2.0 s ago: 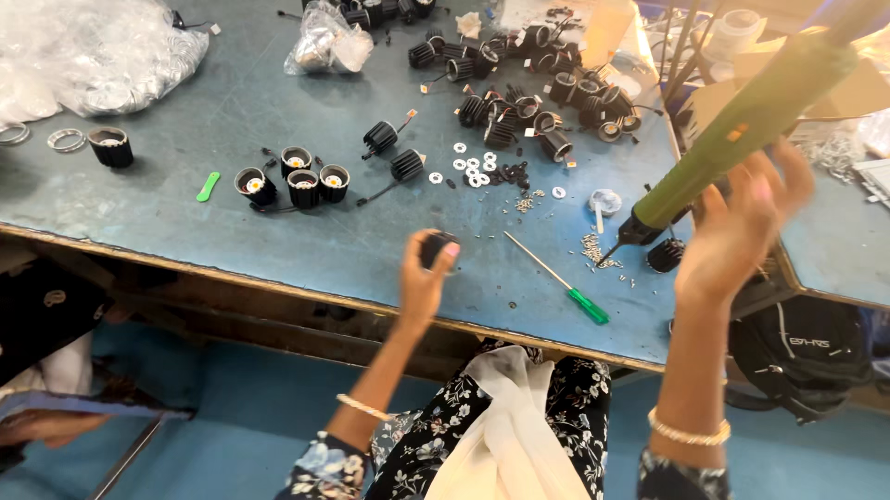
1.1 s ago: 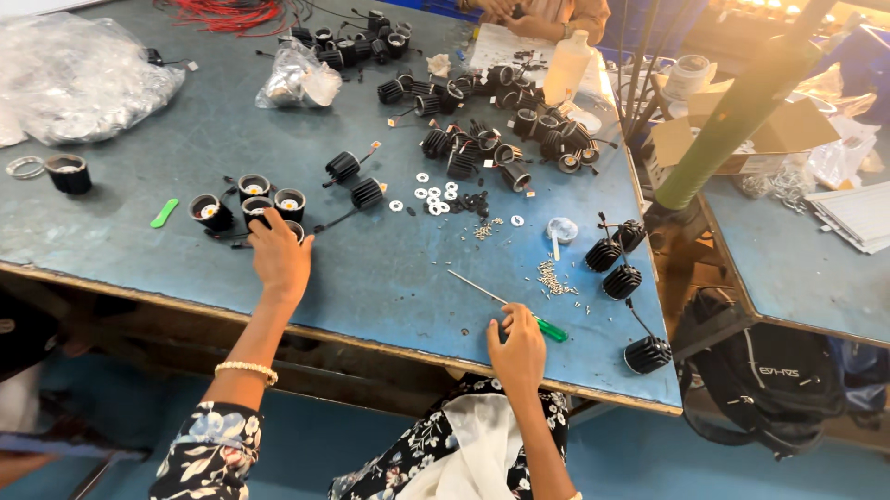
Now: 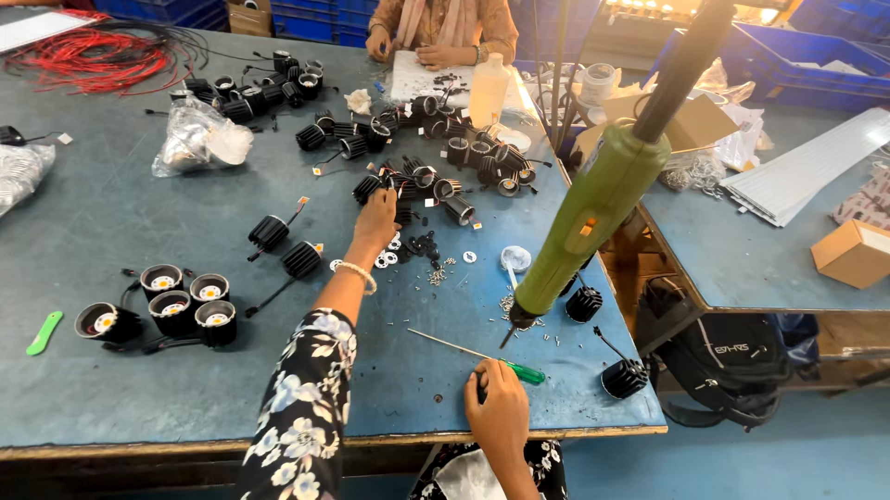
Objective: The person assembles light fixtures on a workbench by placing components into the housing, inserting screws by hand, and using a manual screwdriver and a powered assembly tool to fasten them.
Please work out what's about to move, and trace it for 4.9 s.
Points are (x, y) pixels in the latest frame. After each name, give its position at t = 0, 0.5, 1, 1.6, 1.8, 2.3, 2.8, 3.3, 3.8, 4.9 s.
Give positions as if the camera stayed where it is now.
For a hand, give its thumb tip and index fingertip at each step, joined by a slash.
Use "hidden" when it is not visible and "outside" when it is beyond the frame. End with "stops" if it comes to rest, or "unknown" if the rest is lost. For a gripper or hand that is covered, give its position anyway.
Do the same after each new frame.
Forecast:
black finned housing with wired LED chip: (371, 189) (376, 197) (489, 401) (470, 443) (470, 450) (475, 466) (485, 481) (483, 478) (473, 431) (467, 406)
left hand: (399, 226)/(393, 197) (386, 215)/(407, 194) (470, 419)/(509, 386) (497, 461)/(489, 434) (494, 470)/(491, 445) (508, 494)/(492, 447) outside/(500, 459) outside/(492, 457) (481, 462)/(488, 403) (475, 398)/(452, 353)
right hand: (473, 377)/(480, 374) (467, 379)/(473, 373) (470, 422)/(490, 378) (480, 483)/(471, 464) (489, 493)/(479, 495) (498, 496)/(499, 459) outside/(508, 474) (506, 487)/(504, 463) (483, 430)/(484, 418) (477, 398)/(471, 376)

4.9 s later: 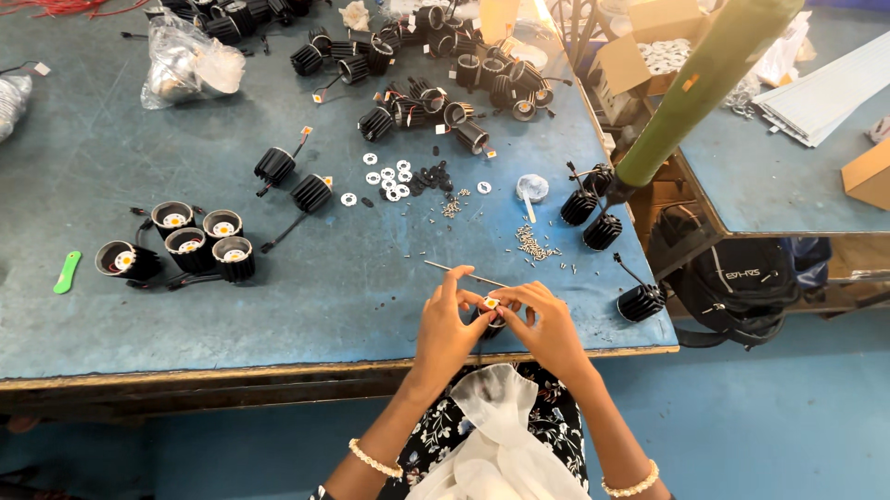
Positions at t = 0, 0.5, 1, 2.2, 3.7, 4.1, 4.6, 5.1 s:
white round LED holder: hidden hidden hidden (405, 178) (496, 308) stops
left hand: (496, 313)/(473, 271) (488, 314)/(493, 298) (492, 315)/(492, 302) (487, 308)/(484, 303) (484, 317)/(498, 305) stops
right hand: (499, 312)/(492, 293) (506, 312)/(500, 298) (505, 311)/(499, 299) (406, 188)/(401, 179) (502, 322)/(501, 298) stops

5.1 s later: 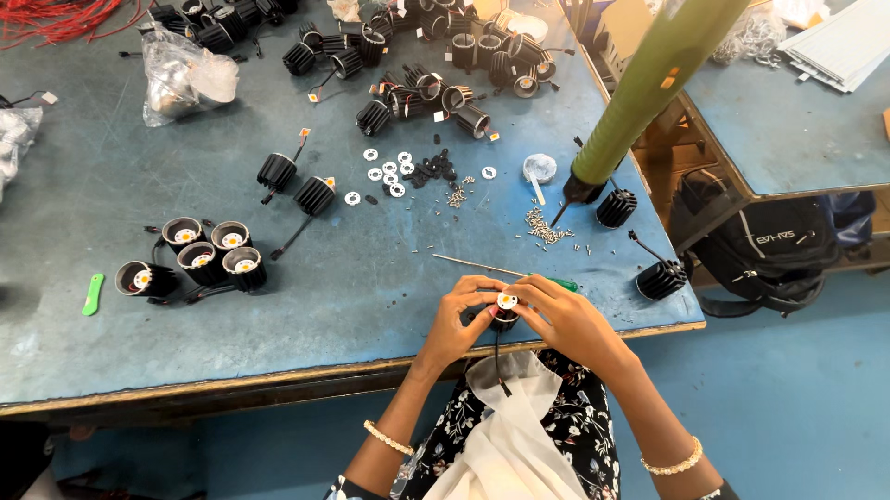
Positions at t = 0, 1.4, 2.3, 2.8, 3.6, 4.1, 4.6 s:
left hand: (495, 311)/(508, 296) (499, 306)/(493, 299) (500, 307)/(496, 297) (492, 299)/(490, 298) (499, 304)/(495, 284) (492, 303)/(481, 269) (495, 299)/(486, 282)

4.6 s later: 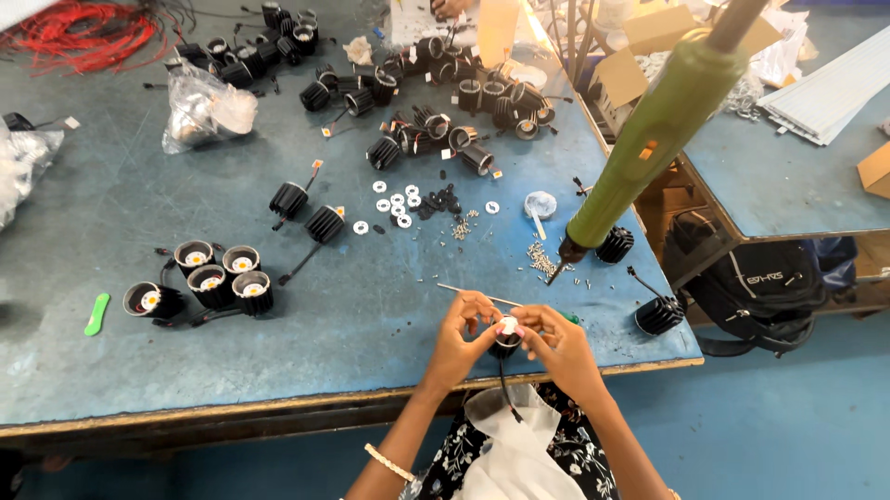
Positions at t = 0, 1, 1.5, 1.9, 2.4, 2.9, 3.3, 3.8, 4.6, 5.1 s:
black finned housing with wired LED chip: (505, 340) (507, 337) (508, 334) (477, 328) (467, 329) (474, 332) stops
white round LED holder: (508, 325) (515, 317) (512, 317) (478, 312) (472, 313) (480, 318) (482, 308) stops
white plastic applicator stick: (538, 225) (538, 225) (538, 225) (538, 225) (538, 225) (538, 225) (538, 225) (541, 222) (542, 205) (559, 203)
left hand: (501, 327)/(492, 311) (507, 321)/(509, 311) (503, 319)/(504, 311) (472, 316)/(473, 307) (466, 315)/(466, 307) (471, 321)/(470, 314) (475, 312)/(475, 308) stops
right hand: (520, 330)/(514, 317) (521, 322)/(519, 315) (499, 352)/(524, 305) (469, 349)/(483, 307) (535, 326)/(543, 298) (522, 333)/(512, 315) (578, 240)/(579, 235) (547, 231)/(554, 232) (559, 214)/(552, 206) (568, 201)/(569, 201)

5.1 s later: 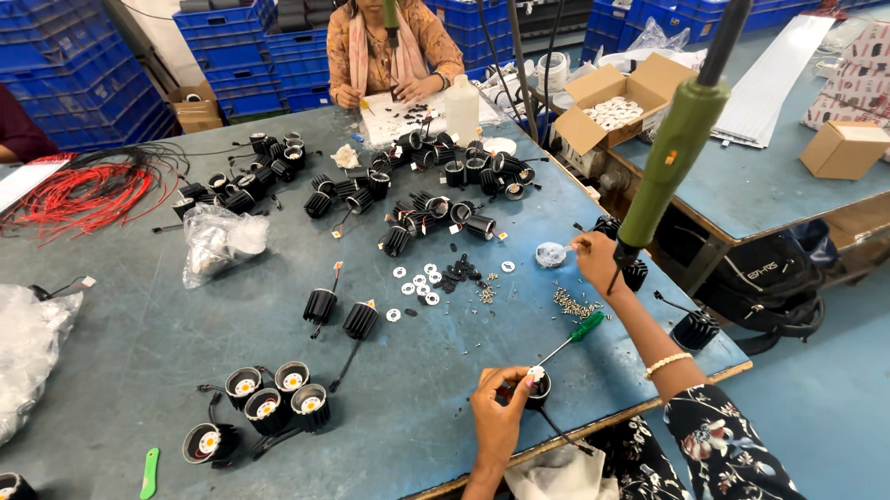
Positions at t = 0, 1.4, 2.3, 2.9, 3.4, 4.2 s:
white plastic applicator stick: (567, 249) (567, 266) (575, 367) (554, 379) stops
left hand: (530, 377)/(528, 372) (525, 378)/(517, 361) (523, 385)/(509, 362) stops
right hand: (573, 244)/(572, 244) (585, 270)/(581, 267) (605, 377)/(591, 369) (571, 389)/(565, 374) (565, 408)/(557, 391) (570, 391)/(562, 377)

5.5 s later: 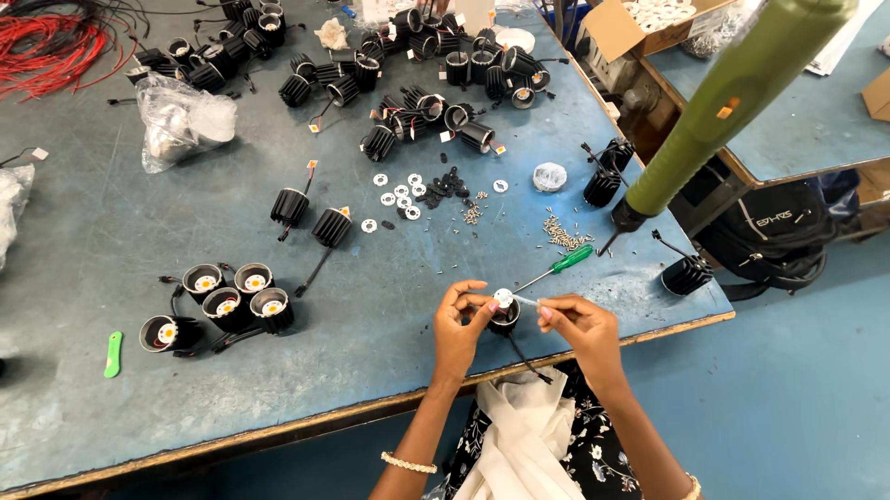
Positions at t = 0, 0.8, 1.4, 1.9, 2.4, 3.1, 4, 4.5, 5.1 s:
white plastic applicator stick: (528, 301) (555, 191) stops
left hand: (495, 303)/(484, 286) (491, 300)/(481, 282) (493, 305)/(482, 288) (493, 304)/(481, 287) (493, 304)/(483, 286) (491, 304)/(481, 286) (491, 303)/(480, 286) (492, 303)/(481, 290) (493, 320)/(486, 304)
right hand: (548, 312)/(541, 303) (562, 196)/(566, 186) (561, 282)/(549, 285) (558, 297)/(542, 297) (592, 311)/(581, 294) (620, 291)/(603, 297) (581, 287)/(585, 291) (543, 301)/(536, 293) (512, 303)/(514, 297)

